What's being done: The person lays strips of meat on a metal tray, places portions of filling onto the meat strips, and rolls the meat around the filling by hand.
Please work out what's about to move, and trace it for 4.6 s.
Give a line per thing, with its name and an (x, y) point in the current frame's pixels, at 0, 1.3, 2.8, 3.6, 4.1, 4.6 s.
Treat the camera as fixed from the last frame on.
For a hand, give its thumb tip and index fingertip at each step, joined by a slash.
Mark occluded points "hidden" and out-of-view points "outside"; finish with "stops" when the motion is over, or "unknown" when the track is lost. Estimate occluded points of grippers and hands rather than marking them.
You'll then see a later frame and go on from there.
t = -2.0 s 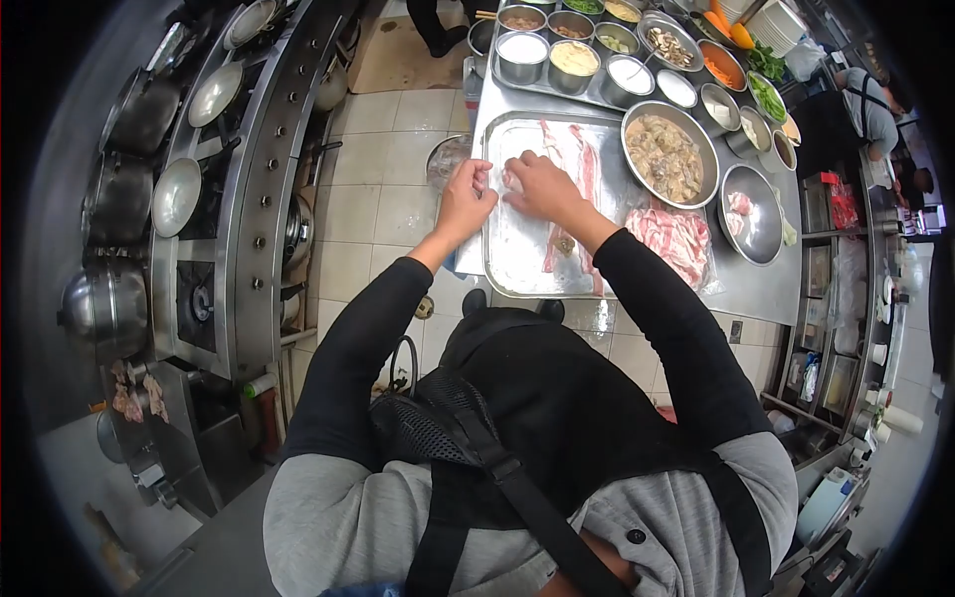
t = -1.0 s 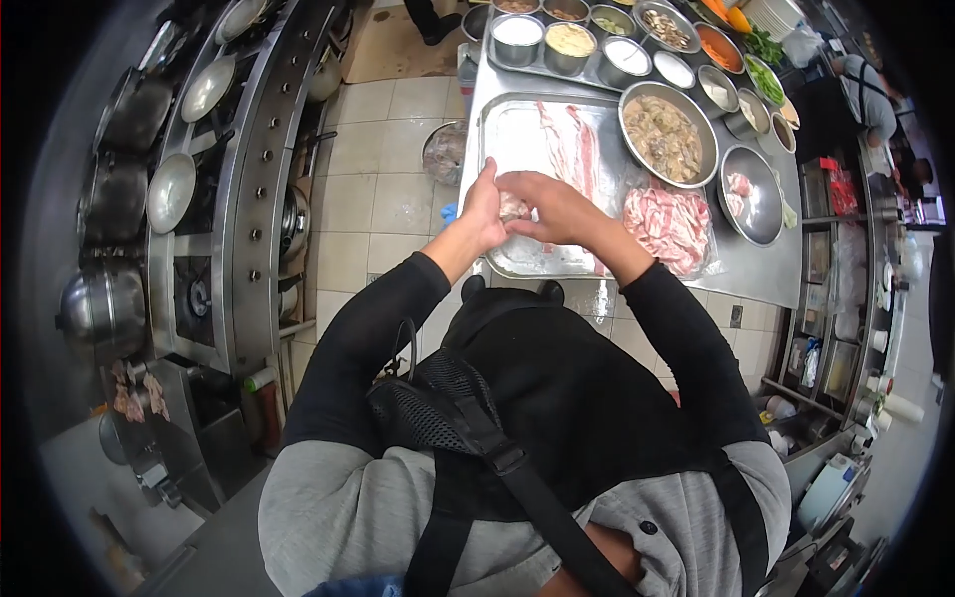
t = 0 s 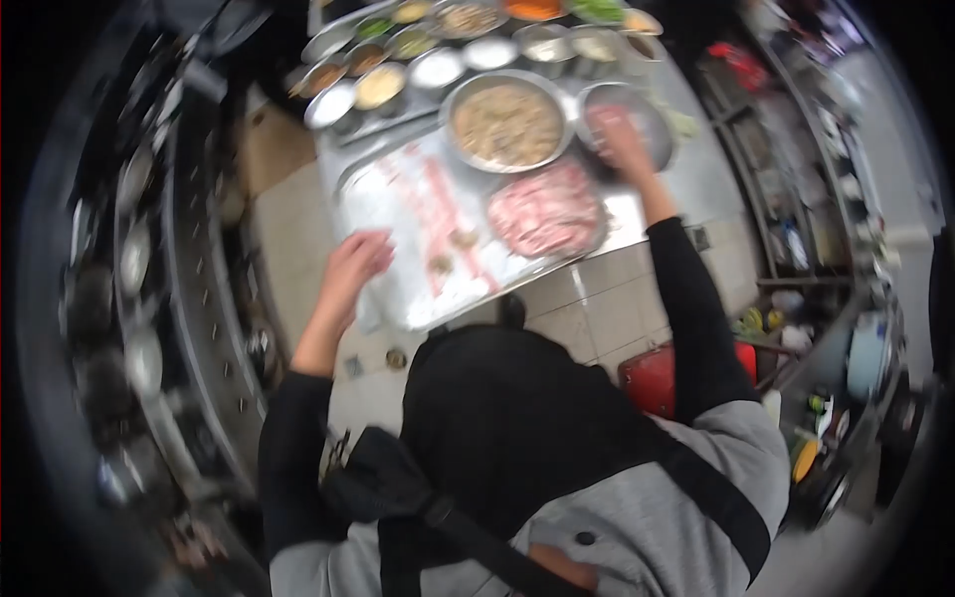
meat strip with filling: (427, 236) (408, 240) (399, 251) (392, 212) (467, 182) (616, 133)
left hand: (379, 238)/(390, 238) (423, 241)/(416, 217) (413, 253)/(408, 241) (363, 217)/(363, 207) (383, 255)/(388, 245) (404, 255)/(405, 242)
right hand: (582, 127)/(585, 124) (438, 239)/(424, 226) (419, 258)/(412, 237) (407, 199)/(394, 199) (466, 158)/(456, 164) (591, 129)/(601, 115)

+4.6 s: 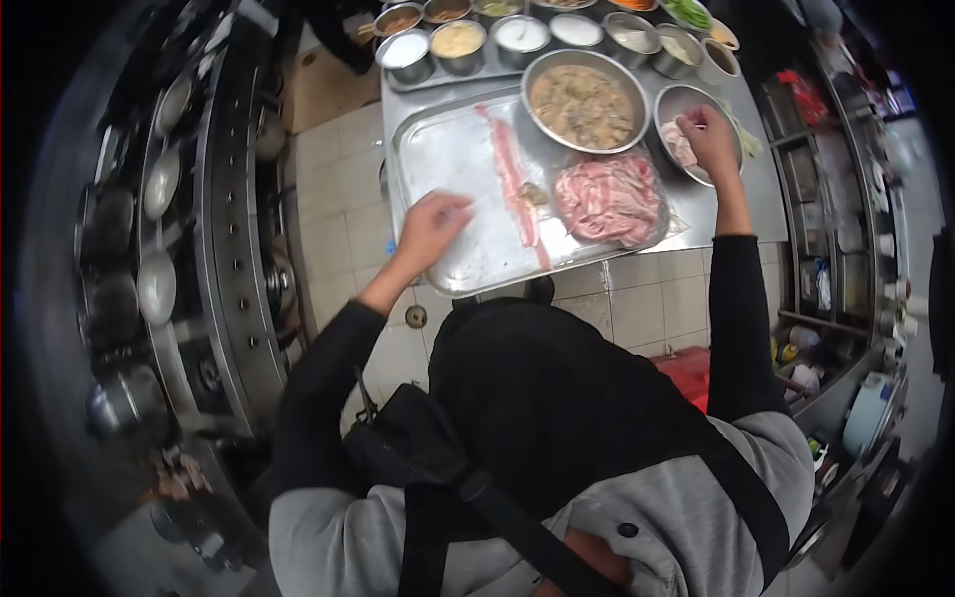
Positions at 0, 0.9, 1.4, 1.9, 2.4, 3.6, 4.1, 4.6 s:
meat strip with filling: (695, 139) (707, 154) (707, 154) (707, 154) (707, 154) (707, 154) (707, 154) hidden
meat strip with filling: (515, 187) (509, 178) (499, 168) (490, 195) (485, 222) (462, 169) (592, 185) (699, 140)
left hand: (464, 214)/(467, 201) (510, 185)/(510, 168) (501, 184)/(501, 164) (487, 205)/(492, 181) (479, 237)/(475, 219) (470, 178)/(476, 171) (544, 187)/(536, 170) (532, 207)/(529, 197)
right hand: (669, 128)/(680, 116) (530, 191)/(520, 177) (513, 183)/(510, 165) (500, 195)/(508, 186) (490, 232)/(485, 213) (498, 134)/(497, 149) (601, 153)/(589, 161) (671, 149)/(676, 147)

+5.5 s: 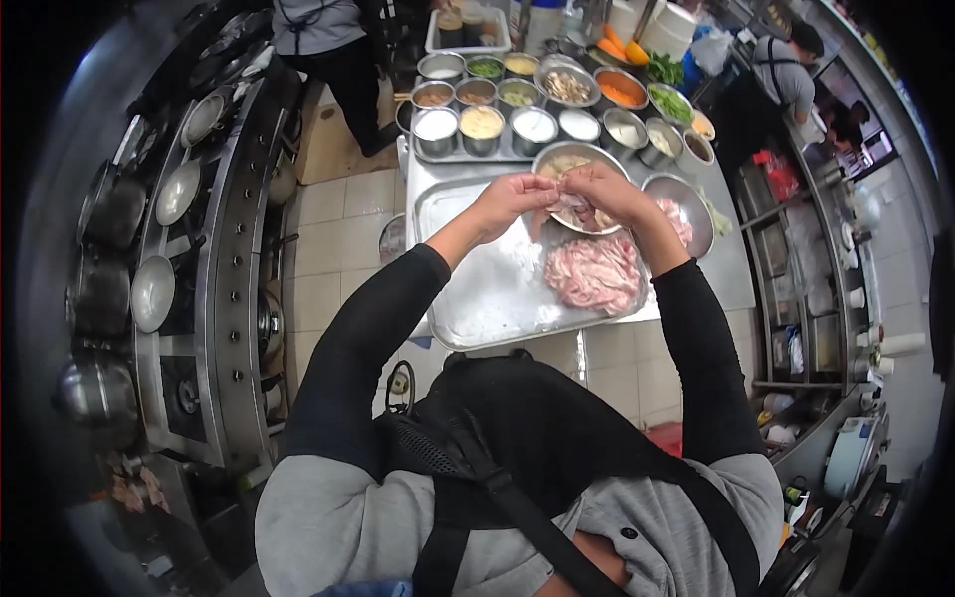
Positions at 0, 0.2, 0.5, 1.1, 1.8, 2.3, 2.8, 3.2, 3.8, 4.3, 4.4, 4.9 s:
long pink meat strip: (561, 204) (507, 189) (469, 241) (462, 254) (461, 268) stops
pale fatty meat strip: hidden hidden hidden hidden (640, 245) (494, 235) (426, 263) (437, 256) (429, 230) (439, 253) (493, 261) (493, 261)
left hand: (550, 193)/(557, 191) (482, 193)/(486, 199) (437, 198)/(438, 194) (476, 272)/(471, 243) (540, 237)/(543, 224) (486, 218)/(480, 223) (428, 261)/(420, 256) (444, 232)/(455, 220) (435, 225)/(433, 232) (444, 195)/(442, 187) (448, 241)/(448, 226) (514, 264)/(515, 250)
right hand: (565, 185)/(562, 203) (535, 185)/(533, 194) (493, 270)/(491, 255) (506, 318)/(508, 311) (630, 231)/(629, 236) (520, 217)/(507, 205) (474, 248)/(474, 258) (466, 256)/(468, 261) (480, 238)/(477, 237) (462, 318)/(463, 317) (491, 322)/(493, 322) (607, 267)/(611, 270)

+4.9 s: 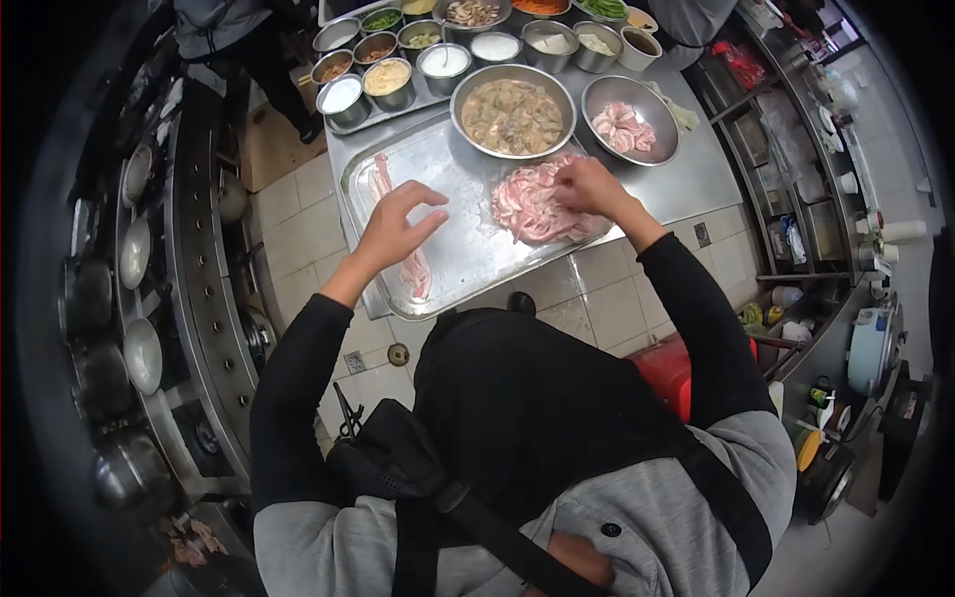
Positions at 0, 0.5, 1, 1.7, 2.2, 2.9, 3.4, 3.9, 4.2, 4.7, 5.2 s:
thin torn meat strip: (558, 191) (579, 170) (638, 125) (638, 134) (710, 143) (629, 80) (621, 43) (448, 54) (333, 141) (385, 159) (363, 184)
pile of sliced meat on plastic wrap: (543, 201) (543, 201) (543, 201) (571, 200) (571, 207) (560, 209) (555, 200) (545, 198) stops
left hand: (442, 217)/(441, 201) (555, 165)/(547, 161) (549, 161)/(547, 146) (537, 193)/(539, 168) (581, 134)/(582, 137) (572, 46)/(566, 48) outside/(553, 7) (447, 11)/(442, 20) (348, 49)/(355, 61) (437, 142)/(429, 130) (432, 156)/(439, 162)
right hand: (558, 190)/(564, 192) (563, 151)/(559, 150) (588, 95)/(579, 90) (591, 120)/(588, 107) (629, 95)/(622, 90) (569, 166)/(551, 167) (581, 198)/(587, 173) (466, 162)/(462, 154) (465, 192)/(461, 198) (528, 189)/(528, 198) (458, 158)/(458, 152)

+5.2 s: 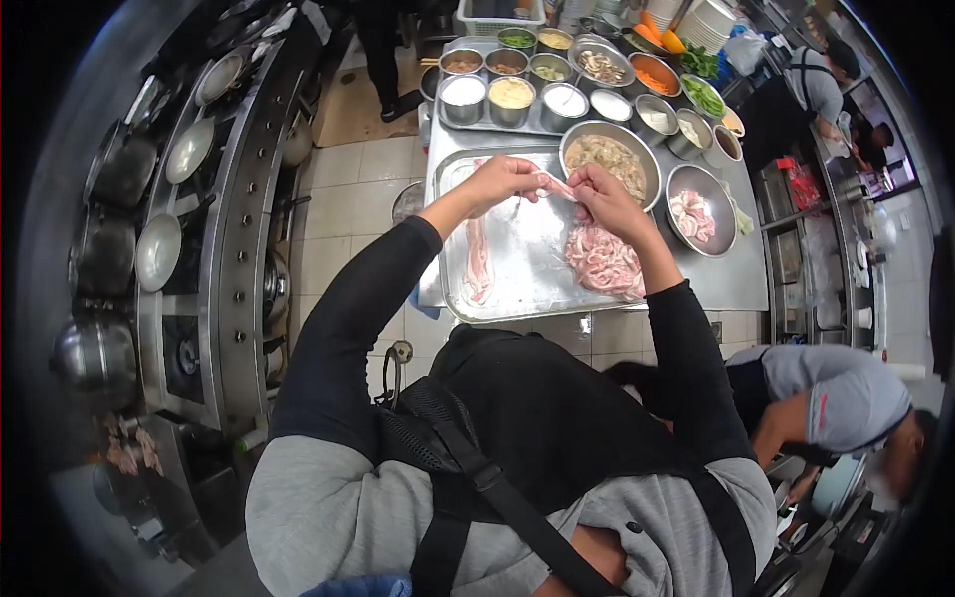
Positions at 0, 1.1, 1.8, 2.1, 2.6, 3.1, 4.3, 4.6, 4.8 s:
thin torn meat strip: (555, 185) (516, 265) (514, 247) (517, 260) stops
small meat scrap: hidden (532, 183) (527, 181) (522, 186) (523, 211) (513, 248) hidden hidden hidden
wide streaky meat strip: hidden hidden hidden hidden hidden hidden (665, 165) (614, 172) (584, 177)
left hand: (549, 183)/(550, 190) (512, 244)/(508, 239) (528, 286)/(514, 218) (504, 209)/(496, 183) (522, 194)/(531, 183) (511, 231)/(504, 227) (657, 159)/(658, 158) (598, 143)/(600, 150) (581, 174)/(579, 169)
right hand: (570, 193)/(570, 188) (522, 274)/(524, 272) (529, 187)/(533, 194) (529, 202)/(534, 199) (534, 192)/(535, 193) (518, 262)/(517, 257) (674, 141)/(675, 143) (629, 139)/(625, 145) (596, 151)/(588, 148)

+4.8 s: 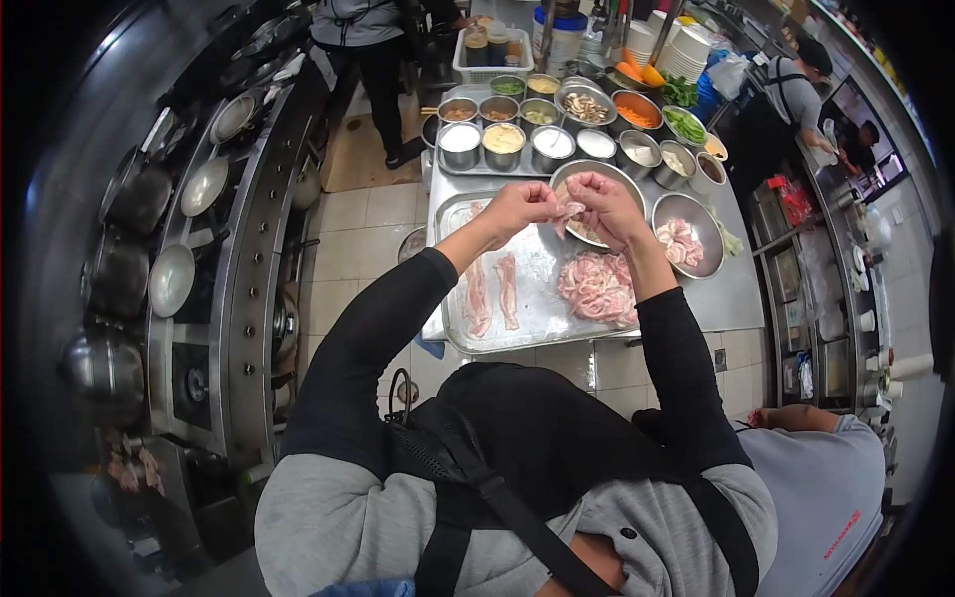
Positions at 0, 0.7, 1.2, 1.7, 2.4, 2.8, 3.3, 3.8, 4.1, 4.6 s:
wide streaky meat strip: (569, 212) (531, 226) (525, 218) (525, 229) (503, 247) stops
left hand: (562, 208)/(561, 204) (529, 209)/(534, 212) (537, 218)/(532, 219) (499, 242)/(497, 244) (504, 214)/(507, 204) (501, 277)/(500, 251) (486, 218)/(482, 215) (503, 210)/(497, 212) (510, 233)/(518, 220) (620, 229)/(625, 229)
right hand: (575, 186)/(568, 184) (546, 238)/(556, 237) (538, 211)/(538, 198) (548, 217)/(561, 214) (506, 298)/(506, 299) (524, 291)/(520, 282) (648, 270)/(649, 269) (652, 284)/(651, 284) (620, 276)/(626, 280) (648, 229)/(644, 234)

